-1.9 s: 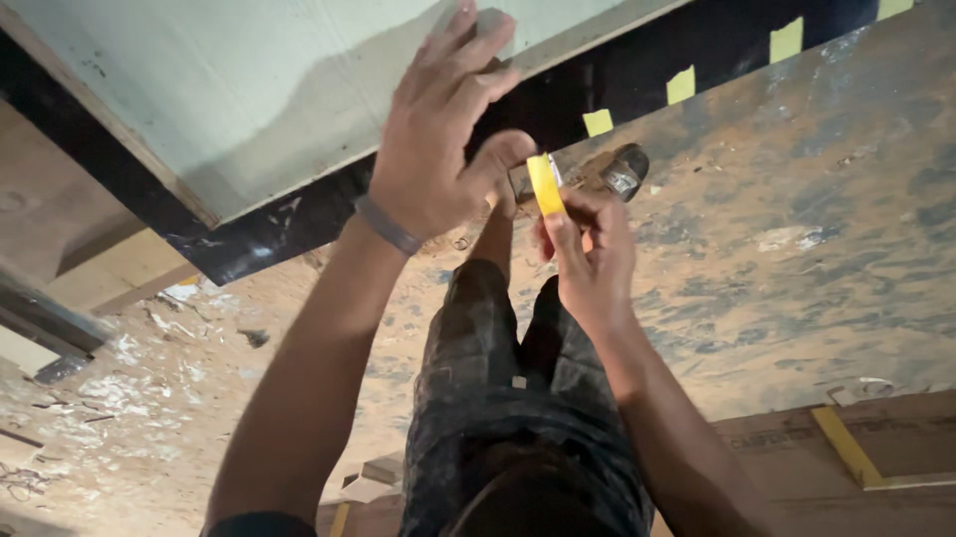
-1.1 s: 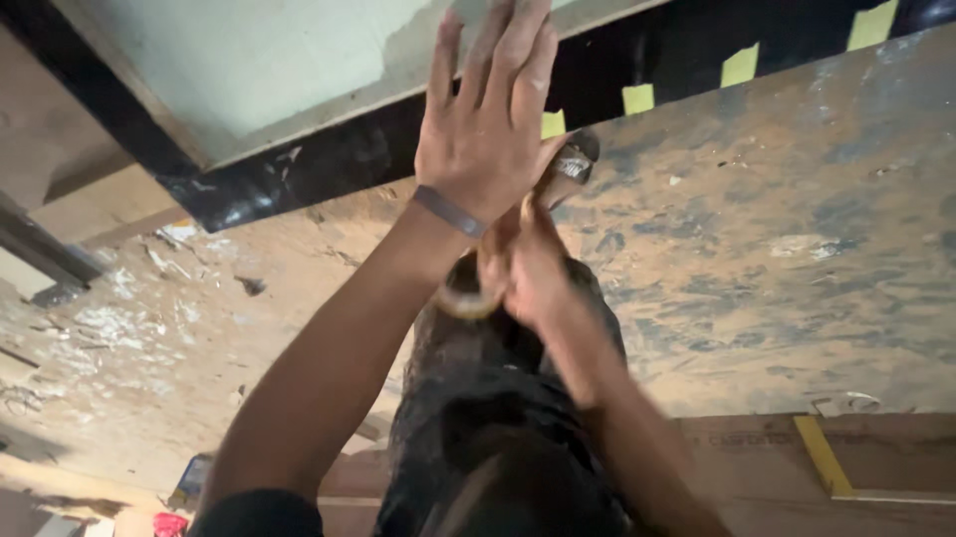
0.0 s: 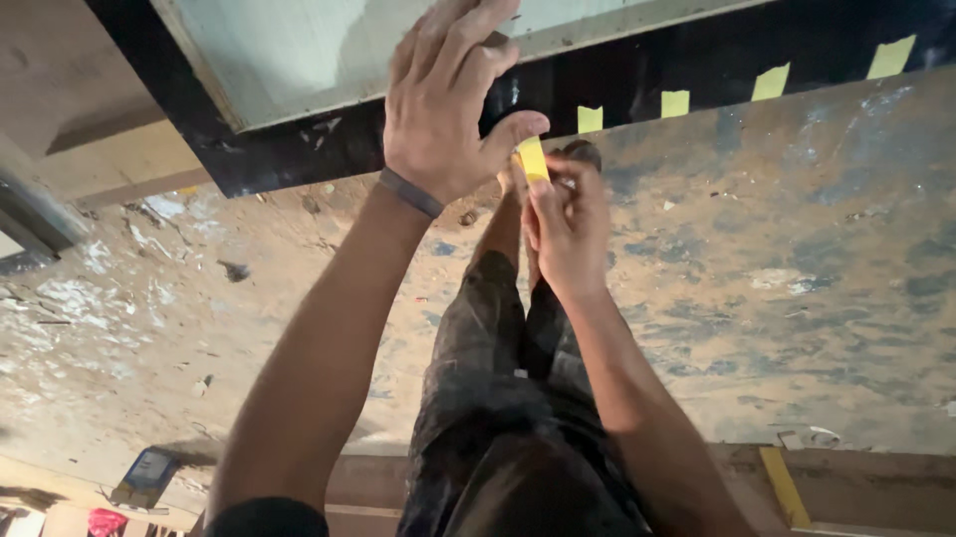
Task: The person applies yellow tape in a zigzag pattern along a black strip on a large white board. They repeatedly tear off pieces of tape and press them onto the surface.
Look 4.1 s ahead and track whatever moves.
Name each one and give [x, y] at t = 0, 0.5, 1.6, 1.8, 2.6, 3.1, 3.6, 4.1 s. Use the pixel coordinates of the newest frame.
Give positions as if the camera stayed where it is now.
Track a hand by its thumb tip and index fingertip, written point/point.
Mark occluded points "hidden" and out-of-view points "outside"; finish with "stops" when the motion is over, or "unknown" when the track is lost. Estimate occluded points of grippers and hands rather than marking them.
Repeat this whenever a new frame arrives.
roll of yellow tape: [532, 167] [473, 296] [462, 204] [393, 293] [396, 195] [391, 253] [388, 291] [335, 216]
left hand: [551, 116]/[506, 48] [536, 136]/[513, 45] [472, 167]/[435, 63] [465, 142]/[438, 57] [374, 167]/[358, 104] [404, 173]/[366, 81] [430, 188]/[392, 93] [153, 199]/[116, 141]
right hand: [535, 177]/[537, 162] [480, 241]/[478, 251] [475, 165]/[471, 167] [419, 249]/[410, 250] [394, 208]/[406, 194] [415, 163]/[412, 167] [379, 270]/[381, 257] [339, 243]/[352, 225]

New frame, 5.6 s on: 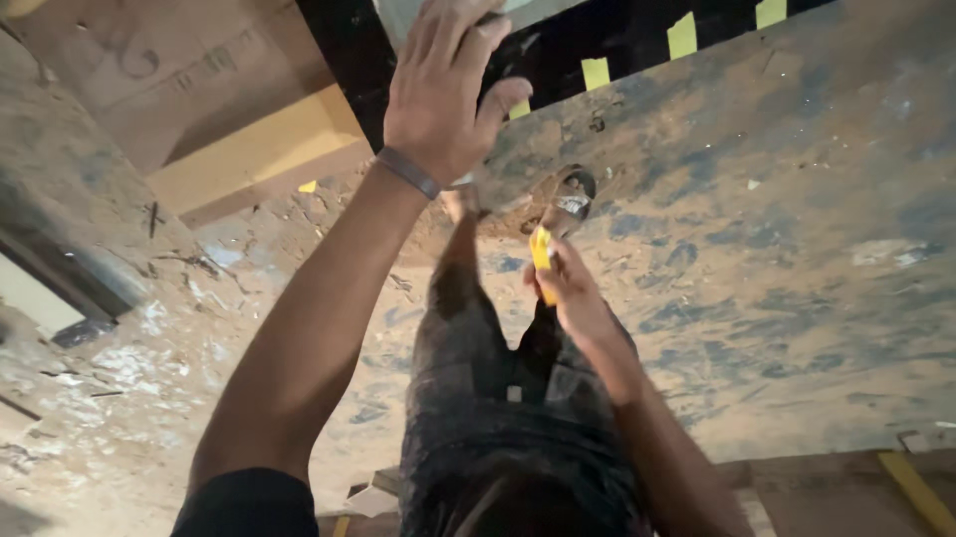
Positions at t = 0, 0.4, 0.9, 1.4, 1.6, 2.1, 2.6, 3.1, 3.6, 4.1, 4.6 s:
roll of yellow tape: [544, 267] [469, 166] [464, 189] [423, 317] [455, 283] [415, 179] [431, 205] [412, 265] [385, 198] [468, 281] [510, 406]
left hand: [525, 91]/[496, 29] [431, 104]/outside [466, 112]/outside [480, 129]/[352, 10] [443, 110]/[368, 9] [407, 136]/[298, 4] [419, 150]/[321, 24] [395, 179]/[323, 37] [345, 154]/[308, 45] [366, 184]/[294, 90] [374, 293]/[390, 257]
right hand: [541, 271]/[537, 245] [475, 185]/[482, 171] [469, 151]/[468, 152] [428, 283]/[426, 284] [449, 286]/[450, 266] [413, 192]/[426, 184] [438, 162]/[436, 175] [409, 263]/[410, 247] [387, 215]/[406, 197] [469, 282]/[479, 270] [506, 397]/[519, 391]

